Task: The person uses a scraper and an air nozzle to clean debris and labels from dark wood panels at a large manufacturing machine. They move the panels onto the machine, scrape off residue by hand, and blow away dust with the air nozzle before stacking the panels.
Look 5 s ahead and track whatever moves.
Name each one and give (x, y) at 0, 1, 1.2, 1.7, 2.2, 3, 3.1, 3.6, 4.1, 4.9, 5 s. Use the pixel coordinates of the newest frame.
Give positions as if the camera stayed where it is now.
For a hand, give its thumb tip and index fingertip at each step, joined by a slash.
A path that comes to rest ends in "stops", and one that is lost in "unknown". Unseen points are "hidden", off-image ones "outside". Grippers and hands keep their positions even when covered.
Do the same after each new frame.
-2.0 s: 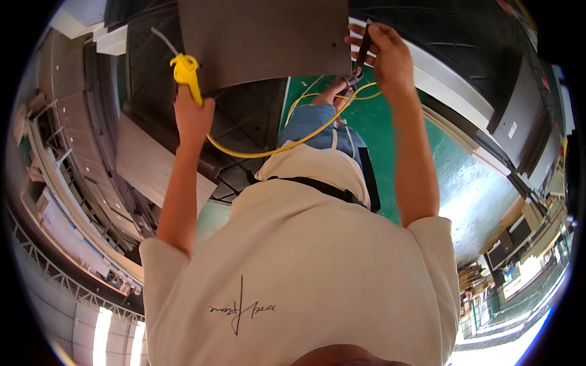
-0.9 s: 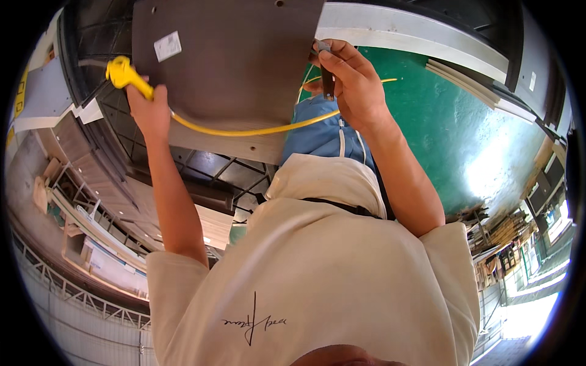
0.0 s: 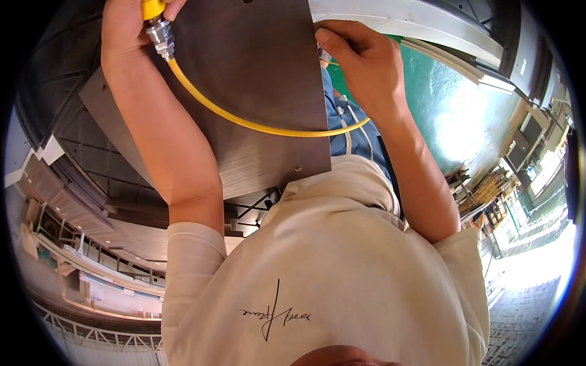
dark wood panel with white label: (233, 87) (233, 102) (233, 104) (233, 101) (232, 107) (230, 113) stops
yellow air nozzle with hose: (153, 9) (179, 28) (181, 31) (187, 29) (186, 37) hidden hidden hidden hidden hidden hidden
flat metal scraper: (319, 33) (342, 79) (328, 34) (339, 43) (334, 84) (347, 77) (330, 63) (332, 63) (344, 91) (347, 79) (345, 80)
right hand: (323, 34)/(323, 29) (331, 50)/(331, 49) (333, 34)/(329, 30) (335, 36)/(337, 34) (333, 75)/(334, 74) (325, 48)/(331, 46) (328, 60)/(331, 59) (332, 65)/(333, 60) (327, 61)/(329, 60) (338, 58)/(336, 54) (336, 58)/(335, 54)

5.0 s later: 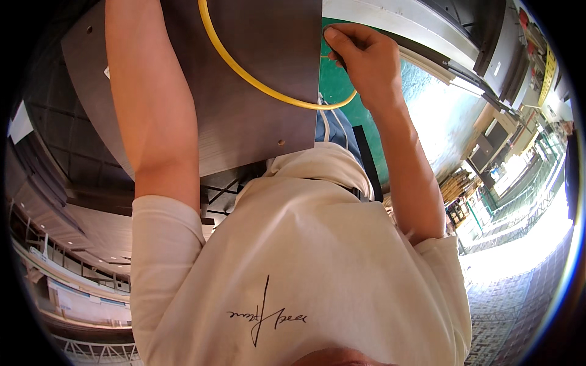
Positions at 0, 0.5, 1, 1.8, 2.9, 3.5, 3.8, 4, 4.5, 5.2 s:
dark wood panel with white label: (223, 69) (224, 64) (224, 68) (210, 55) (180, 57) (204, 25) (214, 21) (314, 20) (132, 21) (162, 18)
yellow air nozzle with hose: hidden hidden hidden hidden (335, 94) (415, 113) (413, 116) (450, 136) (381, 134) outside
flat metal scraper: (336, 55) (323, 61) (333, 28) (387, 55) hidden hidden hidden hidden hidden hidden
right hand: (331, 33)/(328, 31) (326, 56)/(324, 57) (335, 26)/(332, 23) (398, 70)/(401, 58) (359, 121)/(332, 100) (415, 134)/(400, 124) (416, 139)/(398, 126) (452, 165)/(428, 144) (402, 149)/(391, 113) (323, 46)/(311, 33)

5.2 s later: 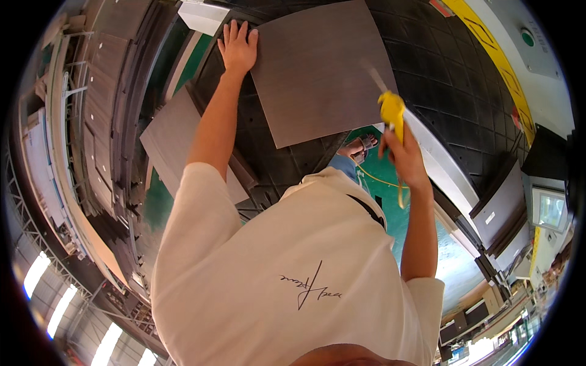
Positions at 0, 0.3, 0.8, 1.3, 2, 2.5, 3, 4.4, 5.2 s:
dark wood panel with white label: (320, 73) (328, 83) (330, 75) (375, 74) (399, 79) (381, 76) (373, 97) (375, 107) (375, 107)
yellow air nozzle with hose: (392, 109) (357, 142) (415, 162) (440, 160) (358, 51) (367, 26) (363, 47) (354, 56) (354, 55)
flat metal scraper: hidden hidden hidden hidden hidden hidden (397, 153) (405, 154) (412, 159)
left hand: (257, 33)/(245, 20) (267, 63)/(261, 45) (314, 134)/(310, 107) (365, 159)/(394, 140) (377, 94)/(378, 76) (368, 62)/(364, 38) (366, 55)/(369, 34) (366, 55)/(368, 32) (365, 54)/(363, 32)
right hand: (383, 135)/(381, 131) (360, 163)/(365, 148) (404, 190)/(401, 170) (422, 184)/(424, 160) unknown

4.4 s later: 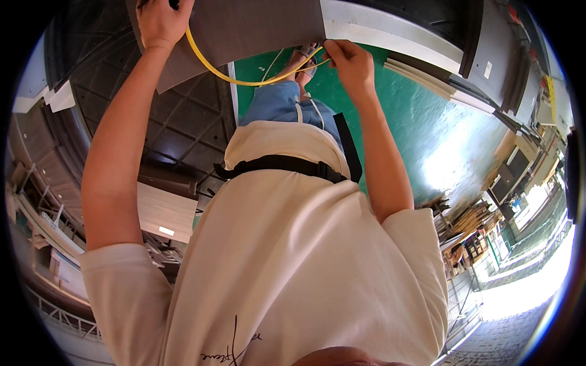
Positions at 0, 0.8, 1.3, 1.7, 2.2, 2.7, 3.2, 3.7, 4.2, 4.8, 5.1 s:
dark wood panel with white label: (240, 26) (241, 26) (240, 24) (239, 20) outside outside outside (212, 5) (154, 5) (178, 23) (172, 27)
yellow air nozzle with hose: (176, 4) (176, 3) (174, 3) outside outside (211, 70) (367, 112) (381, 128) (377, 81) (332, 50) (258, 89)
flat metal scraper: (326, 46) (338, 47) (331, 45) (337, 42) hidden hidden hidden hidden hidden hidden hidden
left hand: outside outside outside outside outside (244, 74)/(250, 72) (241, 48)/(241, 8) (203, 64)/(222, 14) unknown
right hand: (329, 45)/(326, 46) (337, 45)/(339, 49) (331, 48)/(332, 48) (340, 44)/(343, 49) unknown

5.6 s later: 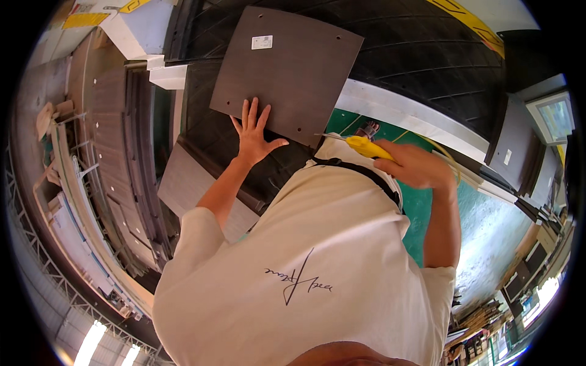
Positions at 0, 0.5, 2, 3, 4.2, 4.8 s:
dark wood panel with white label: (288, 73) (306, 44) (300, 3) stops
yellow air nozzle with hose: (364, 146) (397, 102) (437, 26) (393, 165) (414, 245) (404, 228)
left hand: (286, 137)/(265, 103) (311, 103)/(292, 70) (320, 39)/(292, 11) (314, 36)/(285, 13) (332, 44)/(327, 25) (337, 48)/(332, 28)
right hand: (377, 162)/(375, 142) (401, 120)/(380, 108) (401, 89)/(409, 35) (397, 183)/(388, 181) (405, 265)/(391, 240) (402, 247)/(384, 224)

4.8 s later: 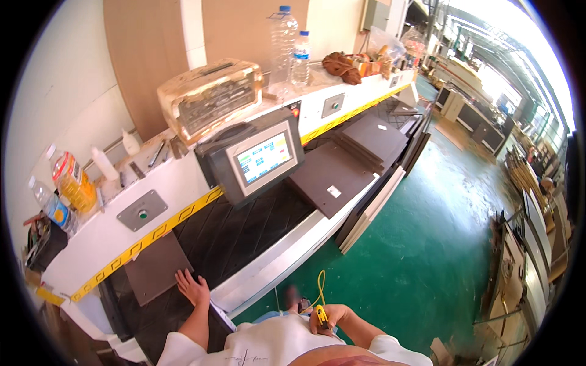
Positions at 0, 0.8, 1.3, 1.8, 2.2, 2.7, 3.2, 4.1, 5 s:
yellow air nozzle with hose: (321, 317) (321, 322) (321, 324) (340, 309) (331, 302) (333, 305) (344, 284) (341, 286) (313, 294)
right hand: (334, 324)/(312, 329) (334, 334)/(313, 340) (334, 334)/(313, 340) (341, 318)/(328, 320) (327, 305)/(329, 305) (329, 309)/(327, 307) (335, 294)/(335, 294) (335, 291)/(334, 291) (320, 300)/(307, 301)

